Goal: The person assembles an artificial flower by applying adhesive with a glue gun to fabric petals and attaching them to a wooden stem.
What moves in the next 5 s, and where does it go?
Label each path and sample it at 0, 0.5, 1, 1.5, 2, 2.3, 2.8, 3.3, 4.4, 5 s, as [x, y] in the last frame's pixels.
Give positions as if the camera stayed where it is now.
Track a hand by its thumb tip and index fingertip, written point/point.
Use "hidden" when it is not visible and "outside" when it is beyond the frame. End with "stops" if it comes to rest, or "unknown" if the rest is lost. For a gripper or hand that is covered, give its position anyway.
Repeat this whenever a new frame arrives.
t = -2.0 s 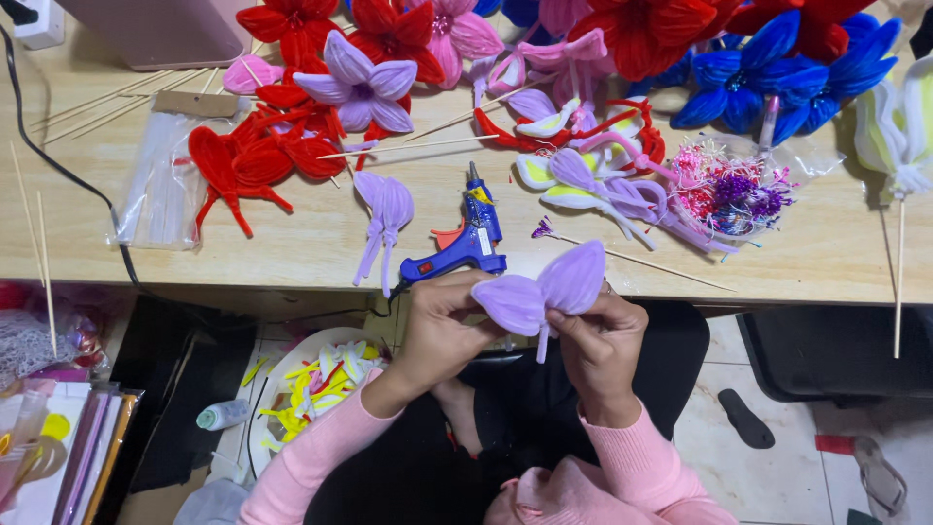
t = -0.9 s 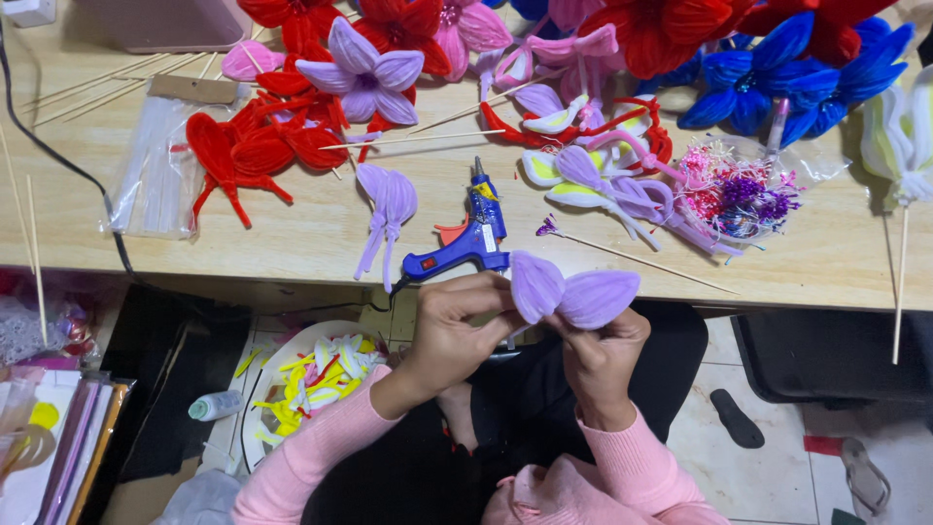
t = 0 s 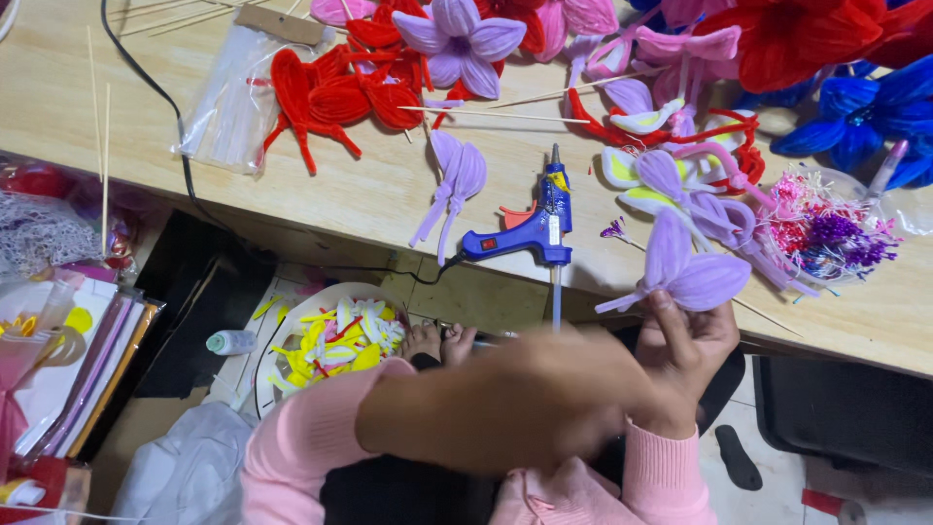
blue hot glue gun: [544, 226] [558, 236] [564, 289] [579, 304] [578, 304] [579, 307] [542, 258] [553, 233] [562, 315] [570, 312]
joined pair of lilac petals: [687, 271] [701, 261] [696, 261] [675, 262] [677, 264] [677, 263] [741, 263] [741, 259] [675, 258] [674, 262]
left hand: [600, 342]/[601, 323] [529, 274]/[538, 226] [585, 344]/[554, 288] [605, 337]/[542, 300] [605, 334]/[547, 305] [607, 337]/[542, 306] [553, 286]/[520, 330] [554, 308]/[552, 256] [588, 350]/[525, 314] [594, 347]/[522, 314]
right hand: [658, 288]/[687, 288] [678, 280]/[707, 279] [669, 281]/[699, 275] [649, 285]/[683, 274] [651, 286]/[684, 275] [650, 284]/[681, 276] [714, 278]/[746, 274] [711, 278]/[741, 277] [649, 282]/[680, 273] [647, 285]/[679, 277]

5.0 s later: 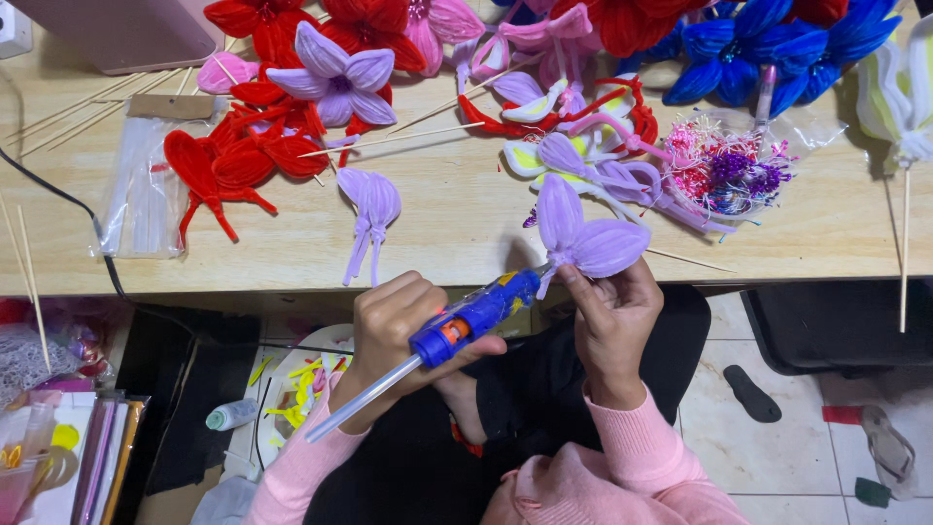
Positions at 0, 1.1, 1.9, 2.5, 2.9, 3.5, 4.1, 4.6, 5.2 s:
blue hot glue gun: [475, 316] [484, 320] [489, 301] [501, 310] [433, 260] [466, 241] stops
joined pair of lilac petals: [583, 236] [583, 235] [583, 239] [595, 237] [703, 225] [598, 252] [570, 256] [599, 253] [618, 269]
single lilac petal: [379, 201] [379, 201] [379, 201] [379, 201] [379, 201] [369, 201] [388, 196] [483, 259] [468, 270]
left hand: [502, 344]/[434, 329] [499, 332]/[440, 328] [498, 329]/[445, 328] [513, 334]/[456, 332] [461, 278]/[427, 272] [381, 212]/[357, 196] [402, 221]/[386, 210] [499, 281]/[491, 262] [488, 290]/[466, 294]
right hand: [564, 265]/[592, 249] [561, 262]/[590, 245] [560, 266]/[589, 251] [572, 259]/[602, 248] [666, 244]/[693, 242] [578, 279]/[605, 265] [552, 284]/[578, 269] [575, 284]/[601, 279] [586, 293]/[614, 296]

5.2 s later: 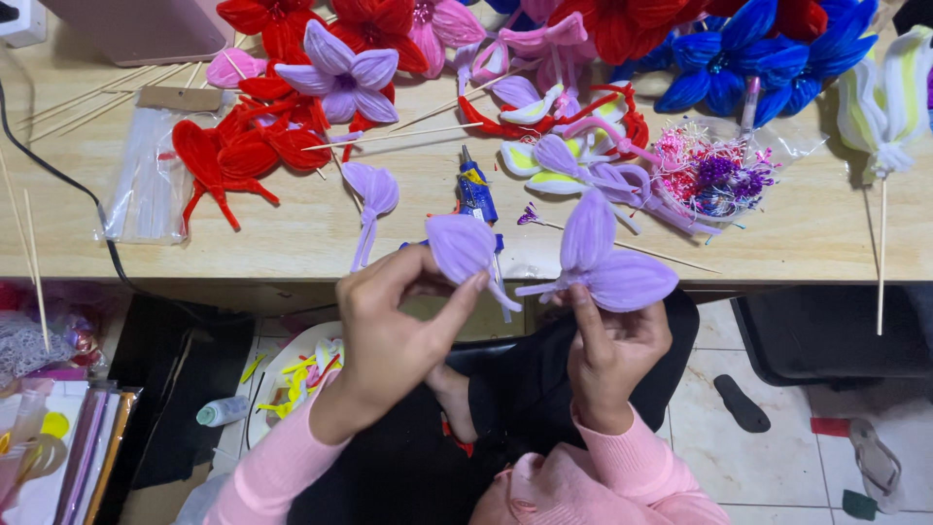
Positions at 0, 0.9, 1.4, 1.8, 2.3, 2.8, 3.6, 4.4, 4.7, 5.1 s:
joined pair of lilac petals: [608, 264] [590, 264] [597, 277] [621, 337] [621, 350] [615, 350] [610, 347] [597, 288] [582, 276] [580, 293]
single lilac petal: [464, 249] [511, 259] [522, 271] [563, 342] [558, 349] [551, 344] [540, 334] [510, 268] [498, 250] [491, 256]
left hand: [482, 276]/[461, 279] [526, 287]/[518, 279] [540, 291]/[532, 278] [556, 347]/[561, 345] [545, 359]/[550, 356] [545, 351]/[550, 349] [553, 345]/[548, 343] [533, 293]/[528, 283] [519, 269]/[513, 275] [517, 274]/[512, 282]
right hand: [577, 286]/[604, 290] [553, 280]/[590, 271] [574, 296]/[595, 274] [589, 332]/[612, 320] [601, 335]/[611, 327] [598, 336]/[604, 327] [588, 336]/[593, 325] [561, 291]/[584, 289] [542, 318]/[568, 272] [552, 328]/[577, 286]

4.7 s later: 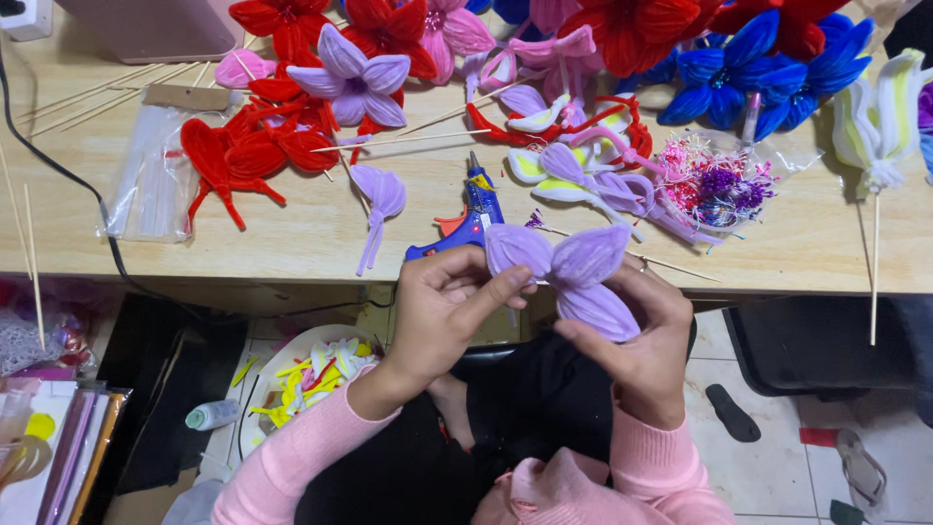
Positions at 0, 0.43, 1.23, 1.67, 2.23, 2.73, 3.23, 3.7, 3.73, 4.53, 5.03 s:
joined pair of lilac petals: [590, 281] [588, 299] [609, 291] [611, 292] [608, 287] [597, 280] [596, 283] [597, 283] stops
single lilac petal: [519, 252] [519, 256] [534, 262] [533, 268] [532, 262] [527, 258] [528, 263] [526, 264] [527, 264] [526, 272] [524, 277]
left hand: [530, 273]/[523, 279] [529, 277]/[522, 286] [546, 301]/[540, 293] [543, 304]/[544, 295] [543, 297]/[541, 288] [535, 291]/[530, 279] [538, 293]/[539, 281] [540, 301]/[534, 288] [538, 301]/[533, 287] [546, 295]/[547, 286] [528, 264]/[533, 271]
right hand: [550, 323]/[577, 277] [560, 332]/[584, 291] [568, 311]/[591, 313] [555, 311]/[587, 314] [553, 305]/[586, 309] [536, 297]/[571, 306] [533, 299]/[565, 305] [546, 299]/[574, 306] [547, 299]/[576, 306] [554, 297]/[581, 312] [550, 299]/[571, 298]

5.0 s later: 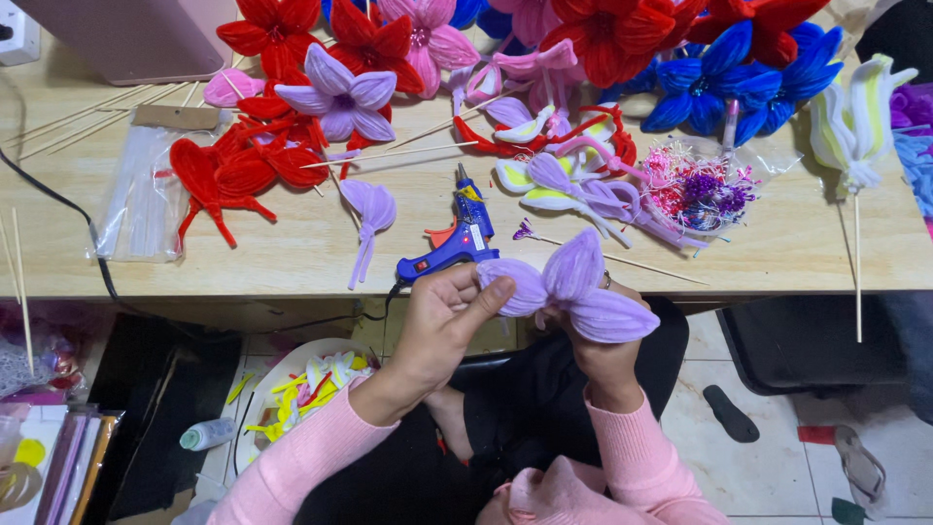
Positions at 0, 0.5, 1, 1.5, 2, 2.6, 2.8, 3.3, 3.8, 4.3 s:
joined pair of lilac petals: [592, 293] [588, 288] [585, 291] [589, 297] [594, 292] [606, 290] [609, 293] [621, 297] [585, 301] [568, 298]
single lilac petal: [513, 286] [510, 282] [505, 277] [516, 289] [520, 282] [531, 291] [536, 293] [549, 299] [528, 314] [522, 314]
left hand: [515, 273]/[521, 280] [517, 278]/[515, 276] [534, 314]/[524, 294] [538, 314]/[533, 298] [536, 295]/[538, 285] [537, 303]/[544, 310] [543, 311]/[547, 316] [510, 305]/[528, 278] [512, 317]/[523, 280] [508, 310]/[511, 292]
right hand: [540, 306]/[562, 305] [531, 306]/[554, 301] [536, 318]/[563, 311] [536, 307]/[569, 320] [528, 312]/[549, 310] [566, 302]/[550, 304] [564, 304]/[556, 294] [572, 310]/[562, 314] [541, 328]/[520, 353] [524, 332]/[500, 339]

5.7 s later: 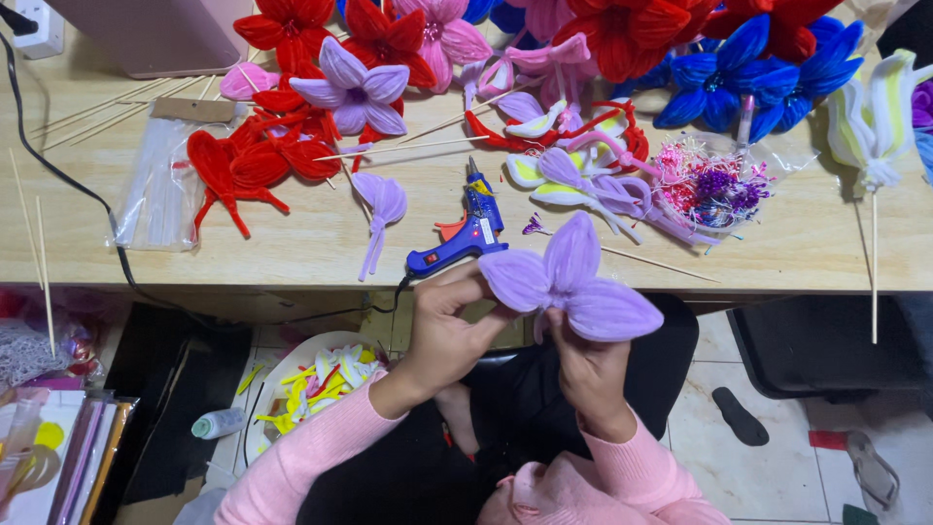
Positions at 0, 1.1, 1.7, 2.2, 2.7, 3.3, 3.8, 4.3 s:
joined pair of lilac petals: [590, 287] [600, 299] [597, 332] [573, 341] [564, 332] [567, 351] [604, 288] [581, 290]
single lilac petal: [516, 280] [524, 293] [527, 322] [519, 365] [508, 363] [504, 382] [535, 283] [516, 267]
left hand: [532, 296]/[526, 298] [541, 308]/[539, 310] [535, 323]/[539, 294] [543, 327]/[534, 308] [523, 305]/[520, 299] [524, 303]/[526, 309] [538, 327]/[534, 291] [542, 305]/[524, 303]
right hand: [538, 313]/[545, 302] [545, 318]/[548, 317] [516, 329]/[526, 308] [496, 343]/[525, 324] [511, 366]/[514, 350] [522, 380]/[564, 380] [534, 309]/[566, 302] [536, 311]/[549, 320]

